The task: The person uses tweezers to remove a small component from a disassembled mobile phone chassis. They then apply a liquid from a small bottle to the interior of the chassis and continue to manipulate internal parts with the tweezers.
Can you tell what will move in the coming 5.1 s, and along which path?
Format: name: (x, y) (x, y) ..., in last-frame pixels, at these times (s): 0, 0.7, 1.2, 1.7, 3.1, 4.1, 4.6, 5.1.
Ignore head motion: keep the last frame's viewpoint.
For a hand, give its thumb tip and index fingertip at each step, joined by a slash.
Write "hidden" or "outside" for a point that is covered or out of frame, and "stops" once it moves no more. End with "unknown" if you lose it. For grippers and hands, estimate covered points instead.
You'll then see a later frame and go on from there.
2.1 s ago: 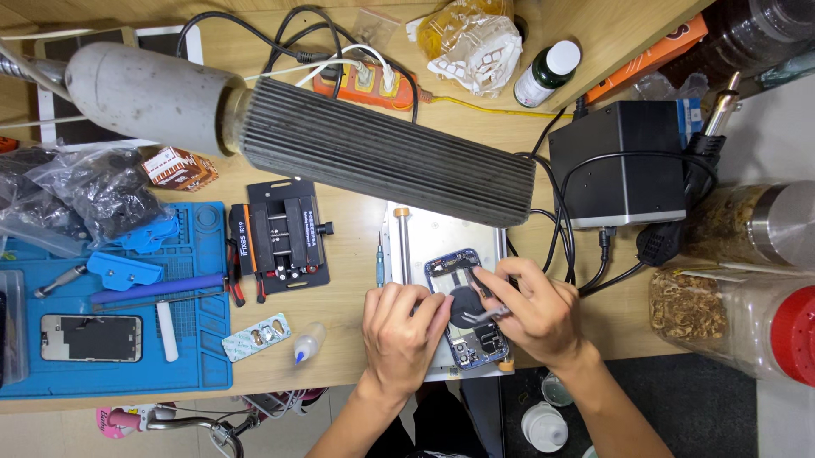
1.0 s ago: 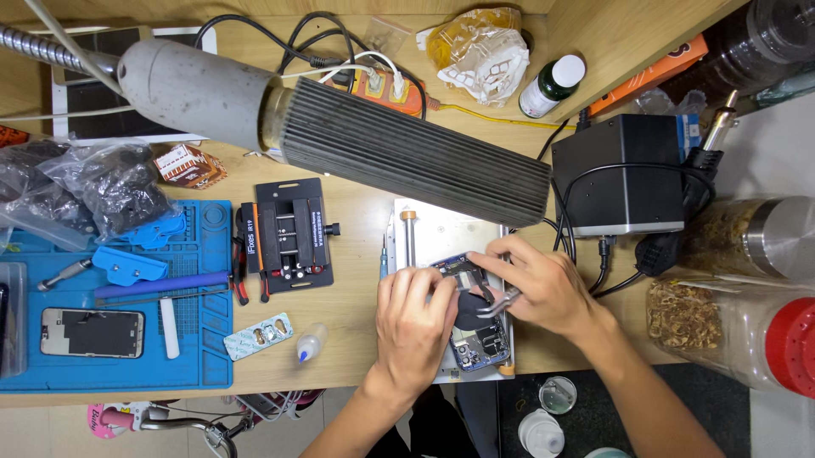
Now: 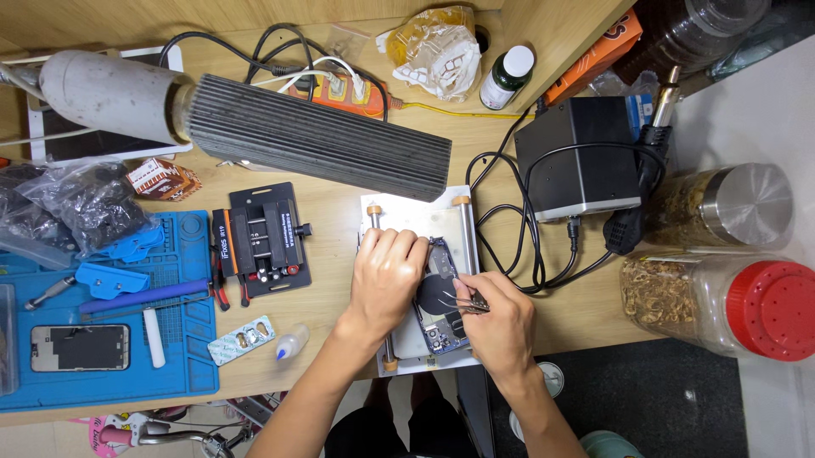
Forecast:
metal tweezers: (467, 300) (467, 297) (467, 296) (468, 296) (454, 250) (466, 264) stops
left hand: (419, 258)/(421, 246) (423, 254)/(423, 251) (423, 255)/(423, 252) (417, 259)/(423, 246) (418, 294)/(419, 263) (419, 297)/(415, 263) (422, 288)/(416, 267) (424, 287)/(416, 267)
right hand: (456, 283)/(464, 273) (458, 282)/(463, 274) (458, 282)/(463, 274) (459, 282)/(464, 275) (468, 263)/(462, 241) (461, 279)/(446, 258) stops

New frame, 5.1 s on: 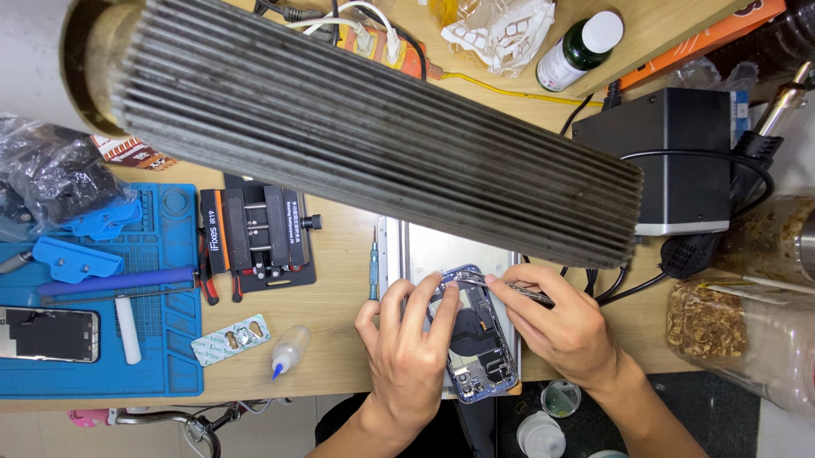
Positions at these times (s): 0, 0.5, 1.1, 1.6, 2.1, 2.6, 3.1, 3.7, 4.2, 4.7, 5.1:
blue phone chassis: (472, 333) (473, 334) (473, 333) (473, 333) (474, 333) (475, 334) (481, 335) (492, 331) (492, 331) (487, 339) (488, 341)
metal tweezers: (517, 288) (518, 288) (510, 279) (490, 271) (507, 267) (514, 266) (500, 262) (498, 260) (544, 296) (517, 317) (512, 319)
small black flex cable component: hidden hidden hidden hidden hidden hidden hidden hidden hidden (484, 290) (465, 304)
left hand: (454, 311)/(448, 286) (456, 309)/(450, 286) (457, 310)/(452, 285) (460, 305)/(446, 279) (458, 304)/(444, 278) (460, 308)/(447, 280) (463, 306)/(459, 271) (480, 272)/(478, 258) (480, 274)/(472, 267) (468, 285)/(461, 270) (463, 288)/(454, 276)
right hand: (502, 303)/(491, 279) (505, 305)/(492, 278) (519, 303)/(493, 271) (522, 300)/(492, 264) (537, 288)/(491, 264) (525, 291)/(498, 265) (525, 280)/(498, 256) (526, 276)/(504, 252) (524, 294)/(525, 277) (504, 311)/(510, 297) (502, 314)/(507, 302)

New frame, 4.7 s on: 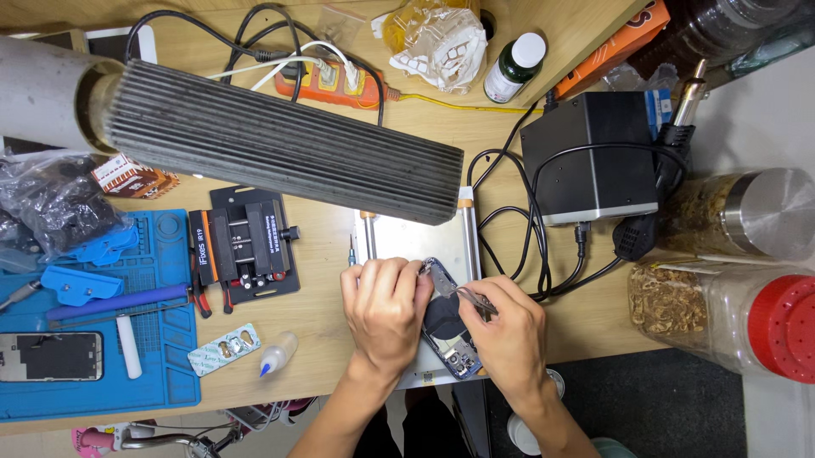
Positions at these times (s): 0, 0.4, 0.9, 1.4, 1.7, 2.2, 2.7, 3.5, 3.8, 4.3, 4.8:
blue phone chassis: (444, 318) (445, 320) (448, 321) (437, 315) (437, 315) (437, 315) (437, 315) (437, 315) (444, 309) (456, 297) (420, 260)
metal tweezers: (475, 300) (471, 303) (469, 304) (473, 305) (488, 310) (491, 333) (516, 317) (514, 339) (510, 342) (431, 243) (381, 195)
small black flex cable component: (424, 268) (410, 279) (403, 282) (362, 270) (375, 288) (399, 337) (173, 306) (183, 294) (177, 299) stops
left hand: (427, 273)/(418, 260) (423, 276)/(413, 266) (421, 275)/(408, 273) (381, 292)/(378, 284) (357, 307)/(376, 322) (372, 343)/(393, 359) (153, 334)/(142, 336) (171, 329)/(157, 321) (313, 364)/(307, 351) (379, 370)/(376, 358) (400, 326)/(397, 318)
right hand: (463, 296)/(468, 283) (461, 299)/(465, 287) (460, 299)/(463, 289) (466, 300)/(468, 287) (475, 303)/(478, 289) (471, 317)/(475, 307) (501, 304)/(509, 306) (496, 328)/(504, 320) (491, 333)/(499, 321) (458, 242)/(440, 241) (391, 204)/(384, 199)

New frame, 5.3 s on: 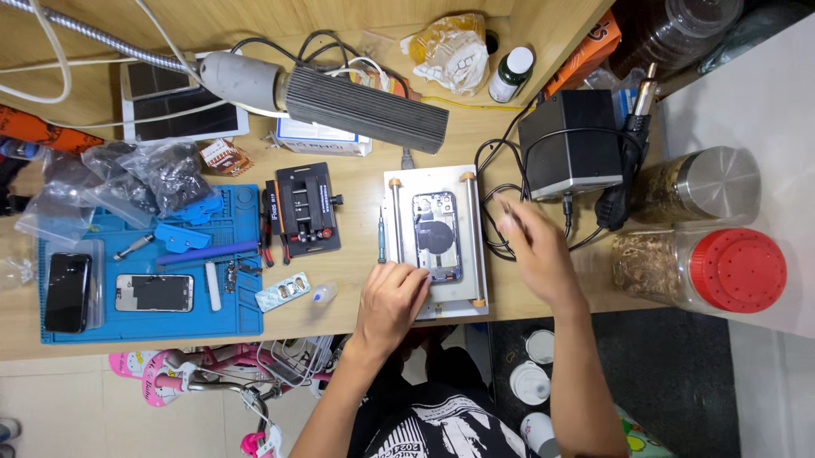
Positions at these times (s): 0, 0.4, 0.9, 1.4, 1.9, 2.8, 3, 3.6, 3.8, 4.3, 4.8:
blue phone chassis: (437, 238) (449, 299) (449, 299) (449, 299) (449, 299) (449, 299) (449, 299) (449, 299) (449, 299) (449, 299) (442, 310)
metal tweezers: (506, 210) (526, 267) hidden hidden hidden hidden hidden (573, 428) (558, 405) (500, 363) (498, 366)
red plastic stool: (412, 341) (412, 341) (412, 341) (427, 360) (428, 388) hidden hidden hidden hidden hidden hidden
left hand: (427, 286)/(426, 277) (382, 345)/(379, 336) (351, 405)/(349, 397) outside outside (374, 448)/(372, 442) (375, 453)/(377, 441) (394, 447)/(395, 432) (399, 430)/(398, 417) (435, 407)/(440, 384) (426, 371)/(426, 360)
right hand: (499, 224)/(495, 203) (517, 263)/(518, 246) (500, 357)/(499, 351) (418, 359)/(417, 349) (409, 388)/(426, 373) (449, 422)/(454, 415) (487, 435)/(487, 419) (561, 417)/(565, 401) (551, 405)/(549, 386) (492, 366)/(492, 347) (488, 362)/(489, 340)

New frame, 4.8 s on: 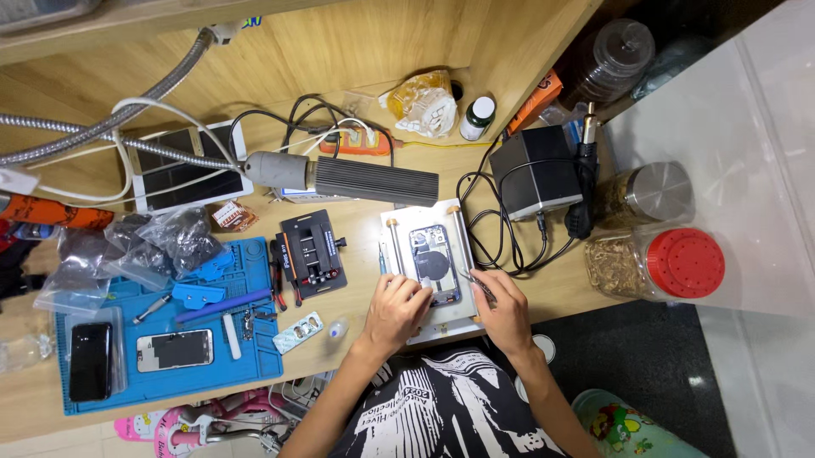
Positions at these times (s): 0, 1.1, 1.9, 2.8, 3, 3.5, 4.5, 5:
metal tweezers: (481, 288) (460, 245) (464, 251) (463, 247) (461, 247) (467, 249) (453, 311) (470, 280)
small squeeze bottle with blue tip: (336, 329) (336, 329) (336, 329) (336, 329) (336, 329) (336, 329) (383, 314) (459, 286)
left hand: (429, 300)/(428, 291) (421, 260)/(419, 243) (424, 254)/(421, 231) (428, 261)/(423, 232) (426, 259)/(423, 235) (431, 258)/(424, 231) (403, 321)/(377, 295) (464, 301)/(446, 266)
right hand: (474, 286)/(473, 270) (457, 248)/(453, 235) (457, 252)/(453, 240) (455, 251)/(453, 238) (456, 250)/(452, 237) (459, 248)/(456, 234) (425, 317)/(420, 282) (452, 299)/(458, 267)

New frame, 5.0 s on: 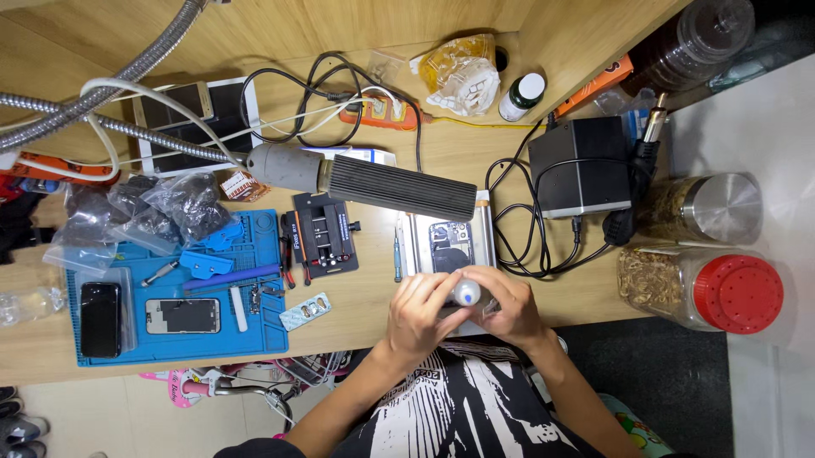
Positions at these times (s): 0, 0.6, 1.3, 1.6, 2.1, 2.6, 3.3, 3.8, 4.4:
metal tweezers: (480, 285) (503, 250) (505, 253) (504, 256) (500, 258) (496, 257) (496, 257) (497, 261) (500, 266)
small squeeze bottle with blue tip: (467, 293) (487, 234) (493, 234) (495, 237) (491, 239) (487, 240) stops
left hand: (472, 311)/(456, 272) (443, 271)/(441, 256) (440, 274)/(444, 258) (441, 273)/(444, 259) (442, 272)/(445, 260) (443, 273)/(444, 261) (443, 271)/(442, 259) (443, 271)/(442, 259) (442, 271)/(439, 266)
right hand: (458, 304)/(468, 272) (495, 254)/(490, 218) (503, 257)/(491, 219) (503, 264)/(492, 224) (504, 266)/(491, 226) (501, 266)/(492, 228) (501, 267)/(491, 227) (501, 269)/(490, 228) (502, 274)/(488, 232)

